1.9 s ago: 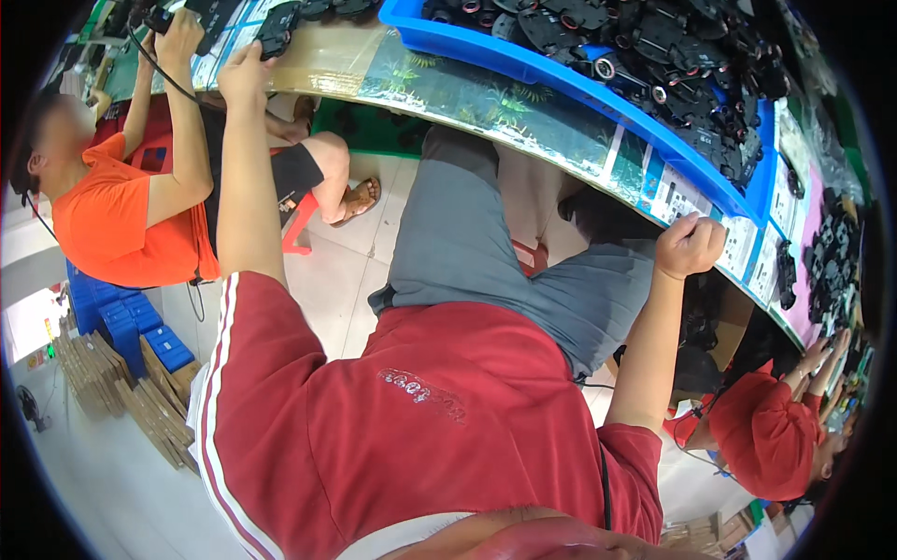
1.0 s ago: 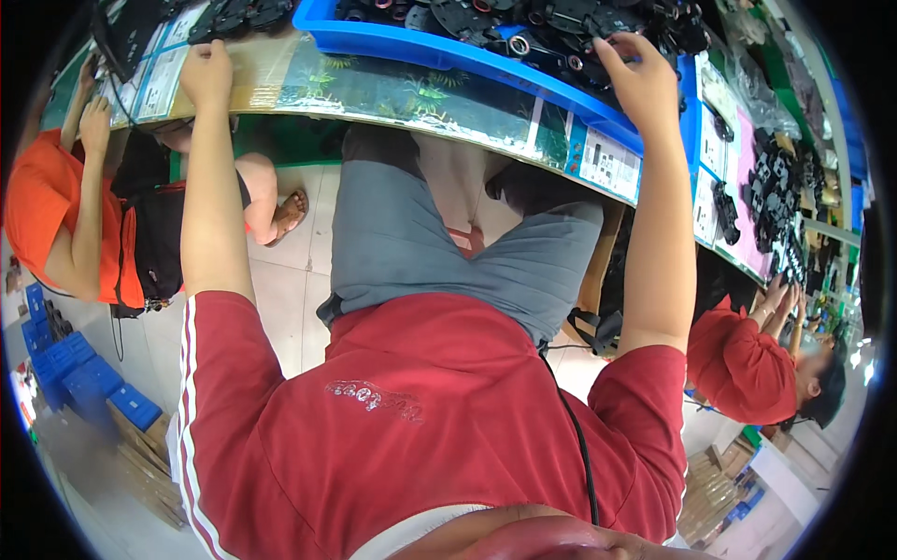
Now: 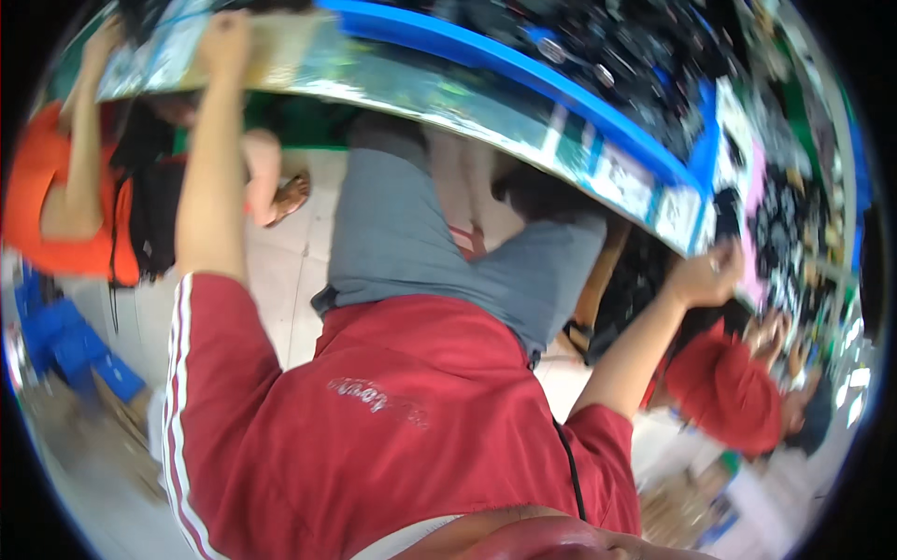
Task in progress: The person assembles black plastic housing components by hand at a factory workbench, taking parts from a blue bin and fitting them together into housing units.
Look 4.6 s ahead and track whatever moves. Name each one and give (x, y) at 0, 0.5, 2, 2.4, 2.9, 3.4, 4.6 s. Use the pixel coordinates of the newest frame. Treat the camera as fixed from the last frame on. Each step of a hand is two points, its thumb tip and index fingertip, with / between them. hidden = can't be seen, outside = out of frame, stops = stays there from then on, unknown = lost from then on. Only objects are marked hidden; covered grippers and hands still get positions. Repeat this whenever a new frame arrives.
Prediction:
black plastic toy car chassis: (727, 213) (727, 213) (737, 237) (733, 234) (596, 235) (272, 74) outside
black plastic toy car chassis: (720, 255) (685, 205) hidden hidden hidden hidden hidden
left hand: (249, 7)/(241, 16) (234, 15)/(226, 22) (232, 22)/(221, 30) (229, 21)/(217, 31) (508, 243)/(509, 221) (303, 95)/(283, 70) (250, 19)/(232, 18)
right hand: (728, 242)/(734, 242) (677, 212)/(701, 211) (732, 257)/(746, 241) (722, 246)/(737, 237) (589, 270)/(616, 239) (605, 166)/(609, 158) (600, 167)/(603, 156)

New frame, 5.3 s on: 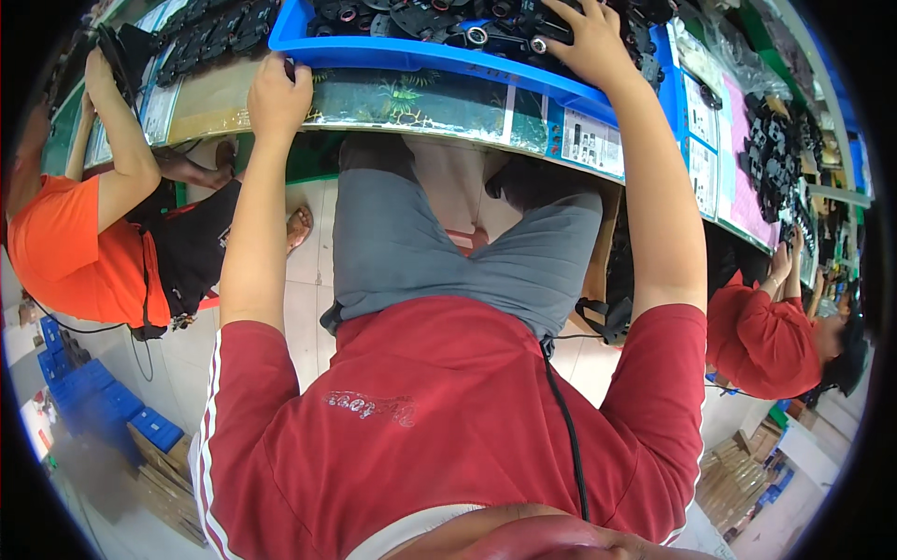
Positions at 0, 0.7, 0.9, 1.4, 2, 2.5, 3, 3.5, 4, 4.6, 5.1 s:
black plastic toy car chassis: (555, 20) (664, 60) (685, 73) (691, 172) (682, 156) (679, 157) (742, 175) hidden hidden hidden hidden
black plastic toy car chassis: hidden hidden hidden hidden hidden (725, 184) (725, 184) (723, 180) (568, 201) (235, 128) (162, 124)
left hand: (302, 63)/(291, 60) (304, 61)/(294, 62) (306, 61)/(297, 61) (300, 63)/(289, 59) (293, 64)/(282, 60) (290, 65)/(281, 61) (288, 67)/(277, 63) (286, 66)/(274, 65) (500, 210)/(505, 192) (249, 135)/(238, 120) (165, 136)/(165, 139)
right hand: (552, 38)/outside (678, 70)/(681, 74) (713, 93)/(701, 90) (719, 164)/(713, 166) (675, 144)/(704, 165) (670, 171)/(690, 162) (737, 202)/(750, 189) (720, 196)/(735, 182) (569, 238)/(593, 205) (580, 133)/(584, 131) (581, 136)/(582, 129)

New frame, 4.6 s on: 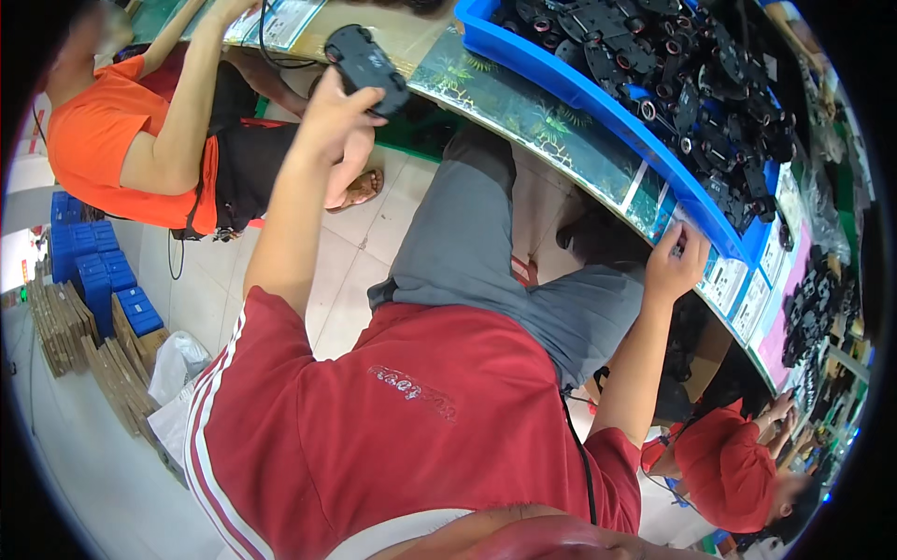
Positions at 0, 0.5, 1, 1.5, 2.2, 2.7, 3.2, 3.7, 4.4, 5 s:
black plastic toy car chassis: (366, 70) (281, 33) (268, 12) (290, 2) hidden hidden hidden hidden hidden hidden
black plastic toy car chassis: hidden hidden hidden hidden hidden hidden (757, 184) (759, 184) (792, 300) (750, 269)
left hand: (384, 85)/(374, 65) (282, 45)/(279, 47) (269, 23)/(265, 32) (280, 9)/(276, 12) (328, 0)/(309, 4) (456, 29)/(450, 24) (449, 27)/(442, 24) (452, 27)/(446, 23) (448, 30)/(442, 26) (480, 153)/(477, 156)
right hand: (676, 225)/(680, 224) (676, 227)/(679, 221) (676, 232)/(679, 221) (676, 234)/(680, 223) (675, 230)/(678, 221) (674, 224)/(678, 218) (664, 225)/(672, 219) (762, 209)/(783, 207) (805, 282)/(819, 299) (742, 268)/(765, 274)

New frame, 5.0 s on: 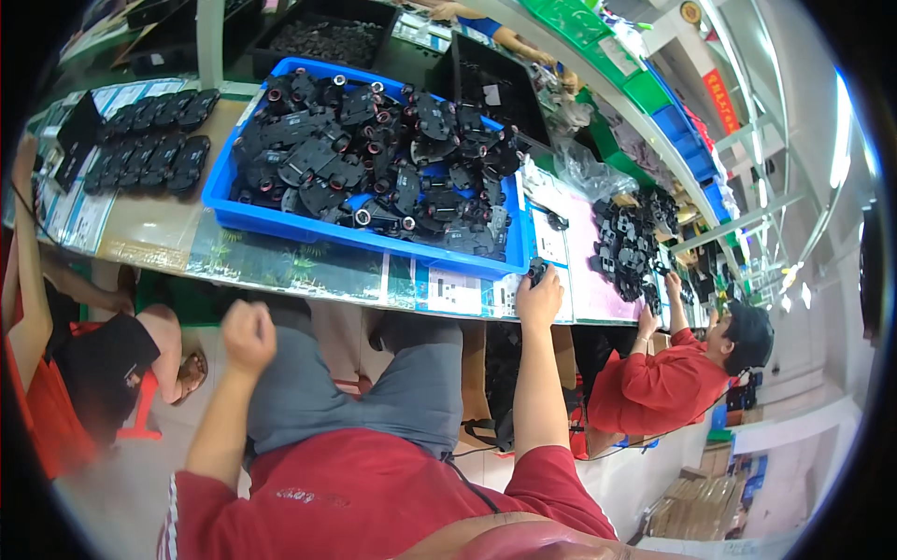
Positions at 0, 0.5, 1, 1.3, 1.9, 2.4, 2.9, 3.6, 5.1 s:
black plastic toy car chassis: (538, 272) (540, 257) (541, 262) (539, 258) (535, 262) (527, 251) (530, 257) (527, 250) (532, 260)
left hand: (264, 310)/(263, 313) (292, 305)/(260, 280) (282, 352)/(275, 352) (299, 340)/(293, 323) (282, 333)/(272, 337) (266, 354)/(255, 364) (267, 373)/(254, 380) (292, 260)/(293, 237) (399, 329)/(377, 312)
right hand: (531, 276)/(555, 264) (522, 277)/(548, 253) (523, 279)/(551, 255) (522, 277)/(550, 253) (519, 279)/(549, 258) (517, 256)/(541, 248) (521, 259)/(542, 250) (517, 250)/(541, 241) (516, 259)/(545, 244)

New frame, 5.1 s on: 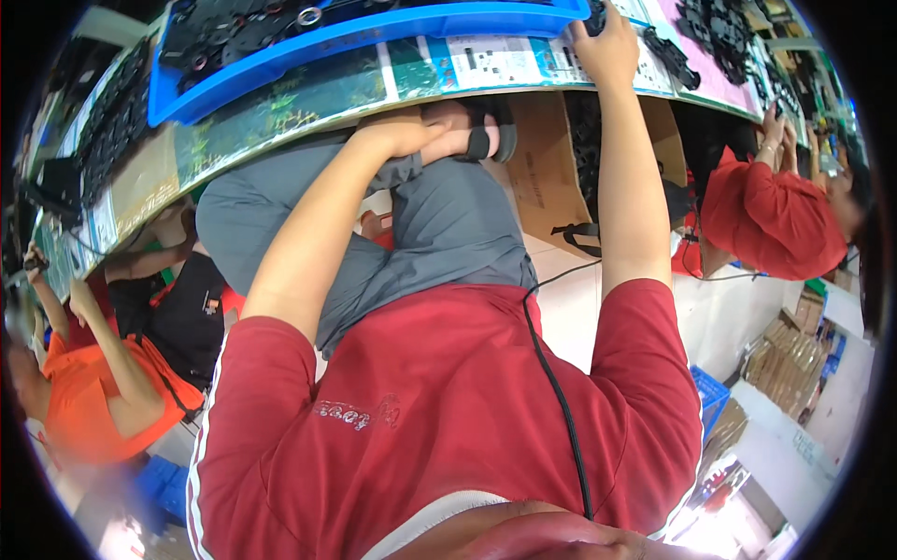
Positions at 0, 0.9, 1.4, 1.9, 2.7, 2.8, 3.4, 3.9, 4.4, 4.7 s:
black plastic toy car chassis: (596, 17) (621, 17) (624, 9) hidden hidden hidden hidden hidden hidden hidden
black plastic toy car chassis: (670, 57) (670, 57) (670, 57) (680, 64) (665, 54) (669, 56) (674, 69) (450, 140) (176, 182) (144, 188)
left hand: (450, 132)/(424, 122) (436, 151)/(426, 126) (430, 144)/(423, 111) (431, 143)/(428, 112) (421, 144)/(413, 117) (424, 141)/(417, 111) (435, 143)/(429, 110) (472, 156)/(483, 151) (203, 186)/(191, 173) (166, 197)/(152, 190)
right hand: (575, 18)/outside (601, 20)/(637, 21) (655, 54)/(666, 37) (694, 85)/(696, 63) (670, 72)/(687, 61) (671, 73)/(687, 62) (669, 88)/(689, 82) (477, 192)/(494, 145) (407, 170)/(425, 171) (411, 162)/(427, 166)

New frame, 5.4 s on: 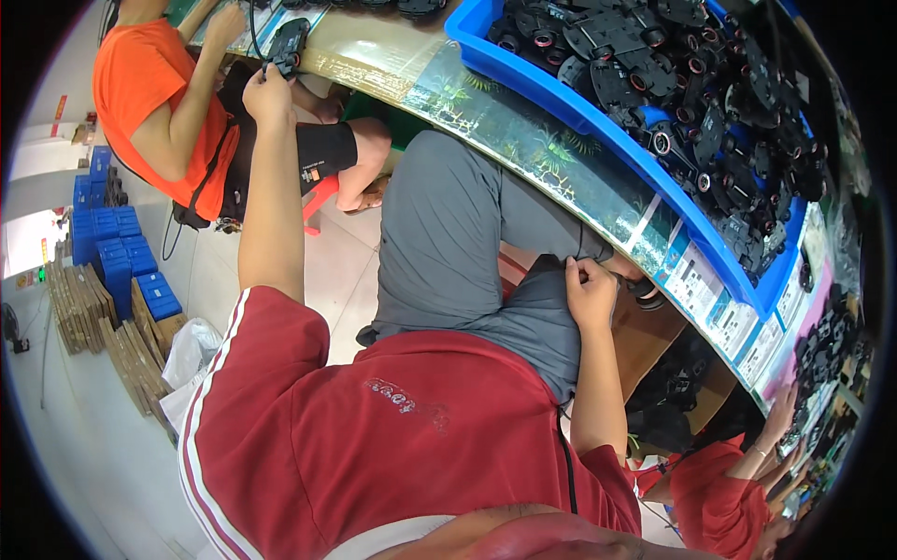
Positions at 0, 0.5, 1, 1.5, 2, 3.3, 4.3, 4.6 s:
black plastic toy car chassis: (287, 46) (278, 42) (268, 42) (290, 33) stops
black plastic toy car chassis: hidden hidden hidden hidden (771, 215) (765, 305) hidden hidden
left hand: (275, 61)/(279, 63) (260, 59)/(263, 62) (268, 66)/(268, 67) (409, 106)/(400, 102) (419, 115)/(416, 117) (411, 109)/(409, 113) stops
right hand: (573, 258)/(579, 272) (575, 262)/(579, 274) (571, 264)/(574, 272) (747, 299)/(753, 299) (776, 223)/(781, 237) (758, 309)/(776, 307) (767, 378)/(780, 374) (766, 374)/(778, 372)

